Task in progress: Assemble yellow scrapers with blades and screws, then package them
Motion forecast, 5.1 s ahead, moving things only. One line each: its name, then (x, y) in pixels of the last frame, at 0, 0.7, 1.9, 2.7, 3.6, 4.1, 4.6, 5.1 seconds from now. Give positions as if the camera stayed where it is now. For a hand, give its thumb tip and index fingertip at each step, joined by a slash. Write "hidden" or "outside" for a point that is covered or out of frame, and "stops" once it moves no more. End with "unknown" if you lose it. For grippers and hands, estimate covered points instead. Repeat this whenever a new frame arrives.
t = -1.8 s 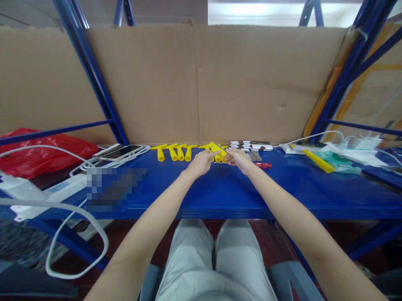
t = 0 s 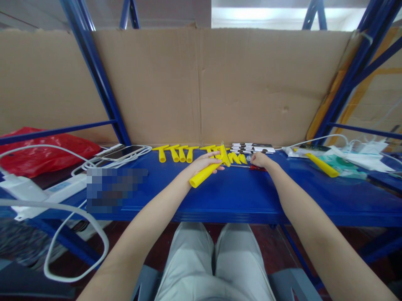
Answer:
left hand: (222, 161)/(221, 151) (222, 162)/(221, 152) (224, 163)/(222, 153) (226, 165)/(227, 153) (228, 166)/(232, 152) (227, 165)/(231, 151) (228, 165)/(231, 150) (224, 160)/(223, 146)
right hand: (252, 162)/(250, 163) (244, 154)/(244, 155) (227, 153)/(229, 155) (227, 157)/(229, 154) (231, 157)/(231, 154) (230, 154)/(231, 152) stops

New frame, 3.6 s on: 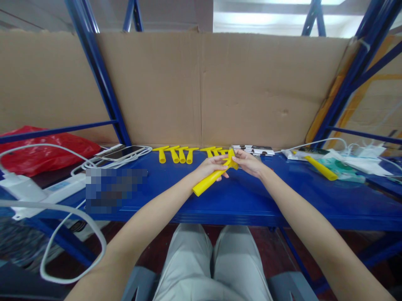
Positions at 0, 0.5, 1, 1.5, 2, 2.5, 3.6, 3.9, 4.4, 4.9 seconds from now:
yellow scraper: (216, 175) (216, 173) (217, 175) (214, 171) (202, 159) (193, 164) (196, 169) stops
red-handled screwdriver: (243, 169) (243, 169) (243, 169) (243, 169) (246, 169) (246, 169) (241, 158) (240, 158) (237, 162) (238, 162)
left hand: (228, 168)/(232, 154) (227, 167)/(231, 153) (228, 166)/(231, 152) (224, 161)/(224, 148) (209, 150)/(206, 139) (202, 155)/(198, 143) (207, 159)/(206, 146) stops
right hand: (231, 159)/(231, 155) (231, 155)/(231, 154) (231, 156)/(230, 154) (230, 156)/(231, 151) (249, 171)/(252, 169) (251, 172)/(251, 172) (247, 162)/(246, 162) (246, 163)/(245, 163) (243, 167)/(246, 164) (244, 165)/(245, 167)

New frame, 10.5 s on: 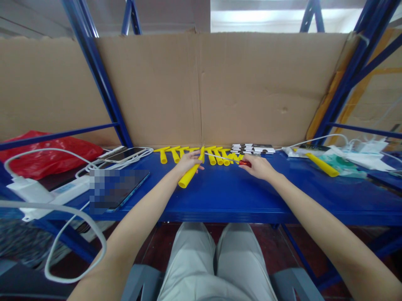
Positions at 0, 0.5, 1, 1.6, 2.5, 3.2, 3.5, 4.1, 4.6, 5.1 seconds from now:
red-handled screwdriver: (234, 161) (234, 162) (235, 162) (235, 161) (235, 161) (235, 161) (235, 161) (235, 162) (235, 169) (236, 172)
right hand: (241, 164)/(243, 164) (241, 165)/(242, 163) (240, 166)/(242, 162) (241, 165)/(243, 164) (240, 166)/(241, 163) (241, 166)/(243, 164) (241, 166)/(243, 164) (240, 168)/(242, 166) (240, 172)/(240, 171) (244, 173)/(241, 172)

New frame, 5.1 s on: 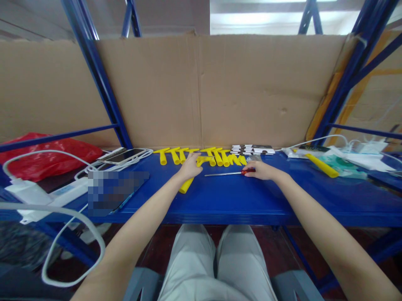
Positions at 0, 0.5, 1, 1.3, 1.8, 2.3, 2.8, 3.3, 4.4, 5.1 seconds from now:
yellow scraper: (193, 171) (210, 167) (218, 168) (219, 169) (218, 168) (218, 168) (218, 168) (218, 168) (199, 138) (208, 137)
red-handled screwdriver: (236, 173) (241, 172) (254, 169) stops
black and white packaging card: (261, 146) (261, 146) (261, 146) (261, 146) (261, 146) (261, 146) (263, 144) hidden (238, 136) (226, 141)
left hand: (200, 167)/(201, 153) (214, 162)/(215, 151) (221, 162)/(219, 155) (221, 159)/(216, 152) (204, 156)/(205, 148) (210, 159)/(212, 150) (211, 159)/(213, 150) (208, 159)/(209, 164) (201, 133)/(198, 138) (212, 129)/(214, 132)
right hand: (244, 174)/(241, 173) (246, 174)/(244, 173) (262, 171)/(259, 169) (262, 172)/(255, 168) (268, 154)/(267, 151) (263, 152)/(274, 148) (267, 149)/(276, 146) unknown

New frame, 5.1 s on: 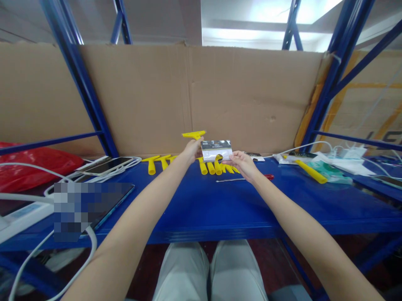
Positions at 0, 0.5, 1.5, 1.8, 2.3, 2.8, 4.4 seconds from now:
yellow scraper: (200, 145) (212, 153) (227, 173) (228, 174) (229, 181) (228, 185) (306, 166)
black and white packaging card: (217, 150) (217, 150) (220, 152) (221, 153) (217, 161) (212, 166) (303, 144)
left hand: (204, 137)/(205, 140) (209, 139)/(212, 141) (207, 151)/(215, 150) (209, 144)/(214, 149) (214, 161)/(206, 154) (211, 164)/(206, 158) (229, 175)/(228, 168)
right hand: (227, 155)/(231, 156) (227, 155)/(232, 156) (229, 156)/(234, 157) (230, 158)/(234, 158) (229, 161)/(232, 161) (217, 176)/(218, 169) (299, 155)/(298, 156)

